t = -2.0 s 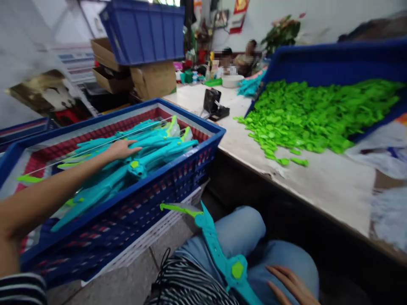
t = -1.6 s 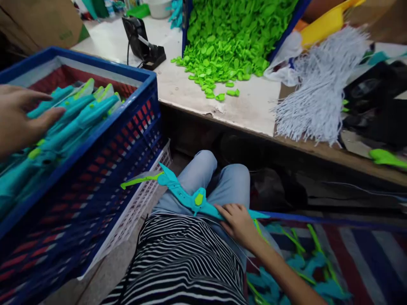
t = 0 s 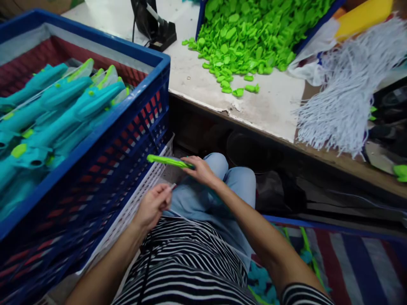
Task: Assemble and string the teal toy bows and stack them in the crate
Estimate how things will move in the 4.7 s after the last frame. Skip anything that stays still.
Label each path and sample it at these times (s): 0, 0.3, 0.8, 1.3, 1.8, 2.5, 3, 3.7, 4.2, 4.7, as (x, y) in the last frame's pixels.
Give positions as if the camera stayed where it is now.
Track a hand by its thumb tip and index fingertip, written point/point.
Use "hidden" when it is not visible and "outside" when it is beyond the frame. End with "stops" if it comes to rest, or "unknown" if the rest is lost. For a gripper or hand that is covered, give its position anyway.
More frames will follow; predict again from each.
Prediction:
teal toy bow with green tips: (216, 200) (234, 223) (235, 225) (236, 225) (236, 229) (248, 229) (234, 195) (231, 197) (221, 189) (234, 228)
white bowstring: (216, 236) (202, 220) (207, 215) (208, 212) (210, 214) (206, 207) (181, 152) (201, 196) (218, 220) (220, 229)
left hand: (173, 189)/(169, 192) (167, 154)/(166, 156) (178, 146)/(177, 150) (179, 145)/(178, 149) (186, 143)/(183, 140) (197, 148)/(192, 149) (192, 139)/(189, 144) (193, 146)/(186, 146) (183, 148)/(179, 149) (198, 150)/(189, 149)
right hand: (183, 169)/(179, 160) (194, 172)/(191, 162) (194, 173)/(191, 163) (195, 172)/(192, 163) (195, 171)/(191, 162) (208, 127)/(208, 133) (189, 151)/(184, 153) (188, 143)/(182, 145) (175, 145)/(172, 144) (185, 147)/(186, 149)

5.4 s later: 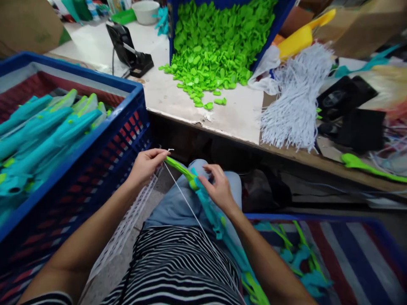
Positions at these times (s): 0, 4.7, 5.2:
teal toy bow with green tips: hidden (295, 287) outside
teal toy bow with green tips: hidden (287, 273) (352, 292)
right hand: (196, 180)/(197, 172) (273, 290)/(269, 285) (327, 303)/outside

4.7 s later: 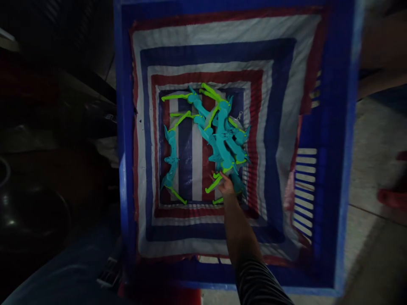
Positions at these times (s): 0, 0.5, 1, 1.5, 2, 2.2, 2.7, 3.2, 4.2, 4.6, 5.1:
teal toy bow with green tips: (220, 140) (211, 152) hidden hidden hidden outside outside outside outside outside outside
teal toy bow with green tips: (211, 136) (195, 141) outside outside outside outside outside outside outside stops
right hand: (223, 167)/(220, 167) (197, 237)/(211, 217) outside outside outside outside outside outside outside outside outside

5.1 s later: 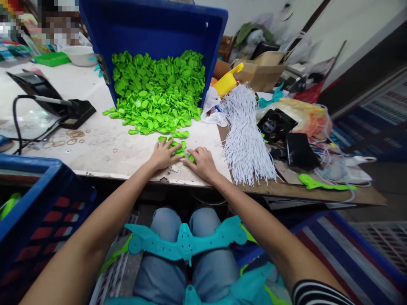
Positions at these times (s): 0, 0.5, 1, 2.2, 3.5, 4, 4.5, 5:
teal toy bow with green tips: (185, 242) (185, 242) (187, 246) (200, 251) (199, 249) stops
small green plastic cap: (191, 158) (201, 167) (211, 177) (198, 166) (201, 259) (200, 249) stops
left hand: (179, 155)/(179, 144) (189, 186)/(189, 185) (187, 245)/(184, 240) (203, 237)/(203, 231) (203, 233)/(200, 235) (210, 247)/(200, 243) (201, 241)/(198, 236) (199, 240)/(198, 226)
right hand: (182, 160)/(185, 151) (203, 172)/(197, 167) (207, 177)/(204, 174) (196, 163)/(198, 169) (202, 263)/(196, 254) (199, 255)/(198, 240) (196, 251)/(194, 226) (194, 217)/(191, 212)

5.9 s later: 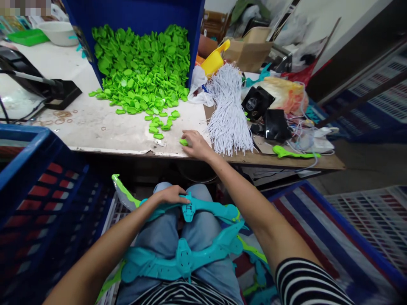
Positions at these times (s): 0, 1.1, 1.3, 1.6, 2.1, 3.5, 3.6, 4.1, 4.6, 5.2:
teal toy bow with green tips: (184, 258) (184, 258) (184, 258) (184, 258) (184, 258) (186, 243) (187, 244) (186, 243) (184, 247) (182, 244)
small green plastic cap: (184, 142) (190, 201) (190, 204) (194, 206) (189, 212) (183, 201) stops
small green plastic cap: hidden hidden hidden hidden hidden (191, 142) (192, 144) (188, 142) (183, 245) (181, 243)
left hand: (190, 203)/(186, 203) (195, 203)/(187, 203) (196, 205)/(186, 203) (195, 201)/(185, 204) (193, 208)/(186, 205) (188, 237)/(184, 219) (188, 237)/(185, 221) (186, 231)/(187, 230) (189, 230)/(184, 233) (186, 238)/(181, 234)
right hand: (183, 146)/(180, 141) (184, 211)/(187, 194) (186, 211)/(187, 197) (192, 208)/(189, 200) (188, 212)/(189, 201) (196, 141)/(195, 141) (194, 139)/(191, 137) (183, 142)/(185, 142) (186, 256)/(180, 247) (179, 248)/(182, 228)

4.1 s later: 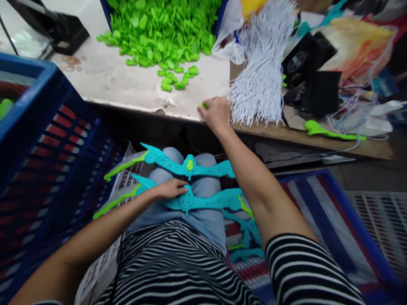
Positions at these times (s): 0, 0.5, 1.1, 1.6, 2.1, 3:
small green plastic cap: (204, 105) (184, 201) (183, 200) (190, 201) hidden hidden
small green plastic cap: hidden hidden hidden hidden (197, 97) (210, 120)
left hand: (189, 191)/(190, 191) (191, 191)/(186, 194) (188, 196)/(184, 193) (183, 219)/(192, 193) (190, 208)/(190, 198) (191, 195)/(187, 199)
right hand: (198, 104)/(200, 106) (186, 209)/(181, 202) (181, 204)/(185, 189) (191, 104)/(187, 98) (198, 94)/(196, 96) (206, 125)/(204, 121)

